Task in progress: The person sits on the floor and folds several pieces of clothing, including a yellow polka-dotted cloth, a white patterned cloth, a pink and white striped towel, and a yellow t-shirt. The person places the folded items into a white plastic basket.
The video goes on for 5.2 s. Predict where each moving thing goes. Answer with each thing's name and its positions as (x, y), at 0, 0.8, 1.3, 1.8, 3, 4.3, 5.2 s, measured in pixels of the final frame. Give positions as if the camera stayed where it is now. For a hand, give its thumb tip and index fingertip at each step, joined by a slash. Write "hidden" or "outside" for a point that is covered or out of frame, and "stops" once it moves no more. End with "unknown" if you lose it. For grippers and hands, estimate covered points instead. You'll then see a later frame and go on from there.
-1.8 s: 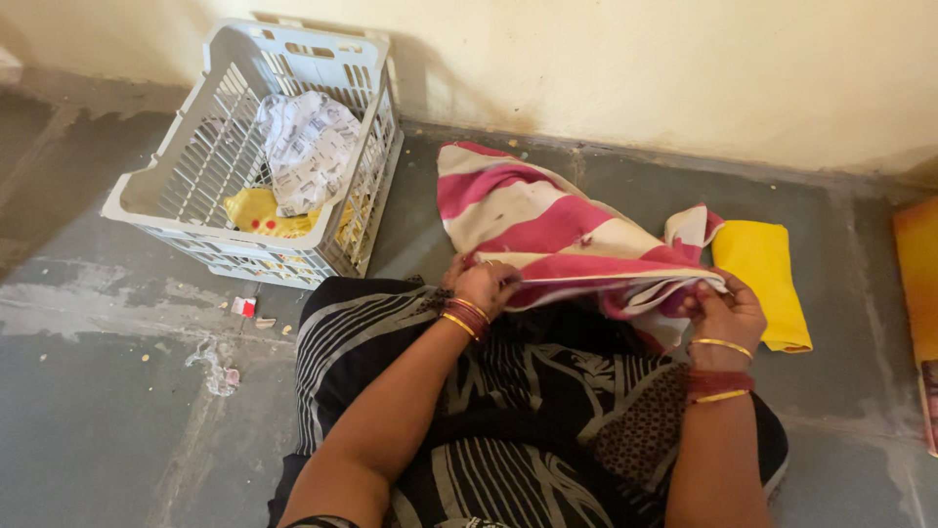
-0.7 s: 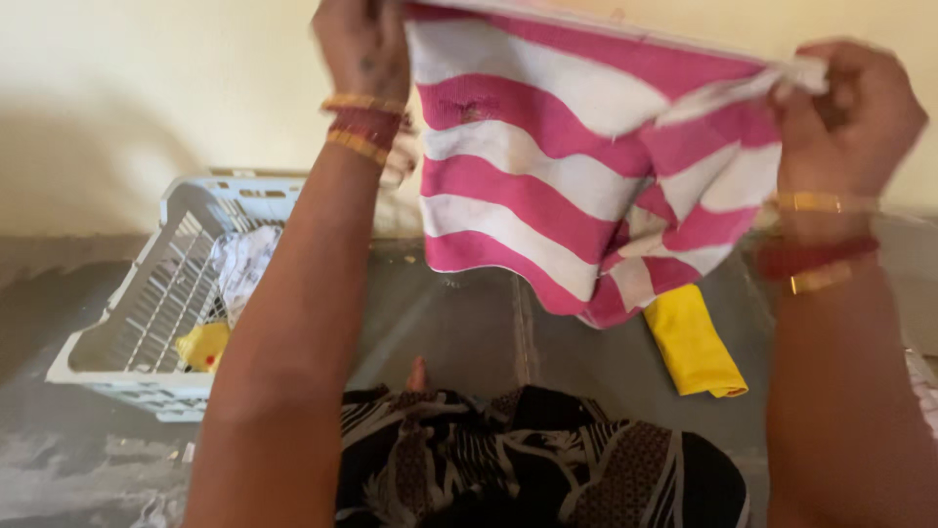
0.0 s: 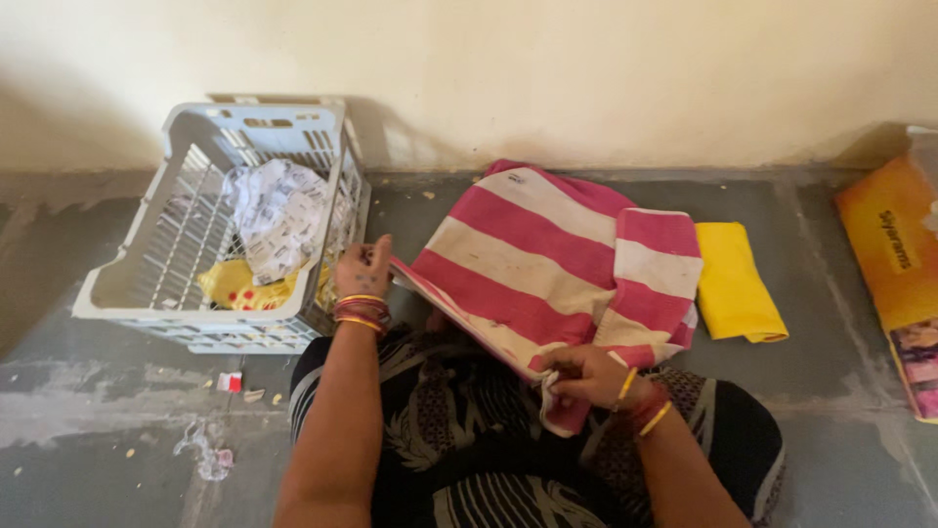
pink and white striped towel: (554, 273) (562, 278) (553, 276) (549, 274) (587, 291) (658, 63) (540, 273)
left hand: (384, 245)/(371, 254) (529, 333)/(535, 325) (530, 337)/(533, 326) (534, 350)/(536, 335) (448, 231)/(458, 219) outside (415, 341)/(427, 335)
right hand: (558, 388)/(540, 370) (543, 349)/(541, 332) (550, 346)/(546, 330) (549, 348)/(540, 325) (770, 255)/(762, 242) outside (659, 396)/(646, 375)

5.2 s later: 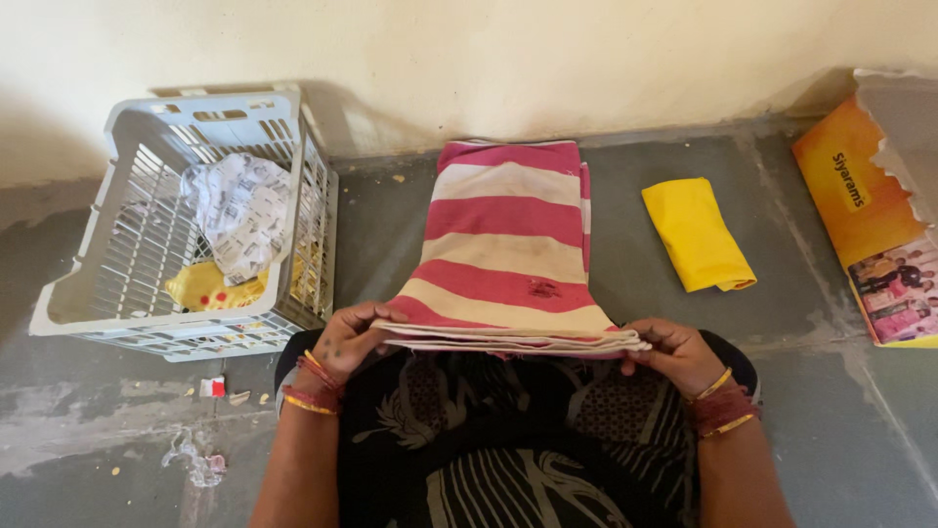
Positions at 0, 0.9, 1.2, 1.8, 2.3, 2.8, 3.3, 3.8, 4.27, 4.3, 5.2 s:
pink and white striped towel: (509, 252) (552, 258) (534, 205) (590, 148) (513, 286) (509, 263) (503, 230) stops
left hand: (390, 332)/(402, 324) (317, 218)/(333, 204) (368, 21)/(373, 15) (374, 138)/(377, 123) (426, 397)/(429, 376) (416, 332)/(418, 307) (431, 198)/(412, 173) (442, 283)/(422, 260) (432, 303)/(415, 262) (432, 304)/(416, 263) (434, 291)/(441, 281)
right hand: (632, 358)/(618, 339) (804, 251)/(816, 236) (731, 74)/(750, 46) (802, 184)/(812, 155) (686, 375)/(671, 357) (677, 332)/(664, 321) (597, 194)/(609, 180) (592, 269)/(596, 265) (573, 295)/(591, 294) (571, 296)/(590, 293) (562, 291)/(556, 284)

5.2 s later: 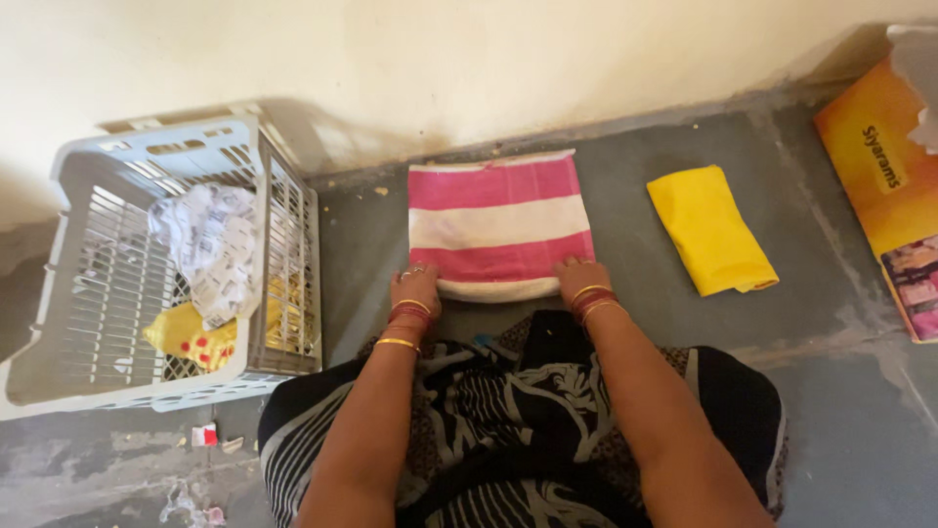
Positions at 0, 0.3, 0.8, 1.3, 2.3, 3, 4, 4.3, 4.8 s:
pink and white striped towel: (498, 227) (517, 259) (530, 267) (516, 268) (530, 252) (547, 249) (572, 247) (568, 243) (533, 265)
left hand: (429, 289)/(436, 277) (433, 297)/(442, 282) (444, 242)/(445, 230) (455, 255)/(424, 242) (505, 257)/(487, 228) (543, 277)/(543, 258) (550, 308)/(548, 262) (554, 304)/(548, 257) (544, 303)/(539, 262)
right hand: (568, 278)/(561, 270) (600, 300)/(595, 283) (601, 243)/(608, 230) (574, 244)/(598, 218) (519, 236)/(503, 230) (572, 265)/(589, 228) (600, 244)/(618, 230) (595, 254)/(602, 241) (558, 258)/(569, 227)

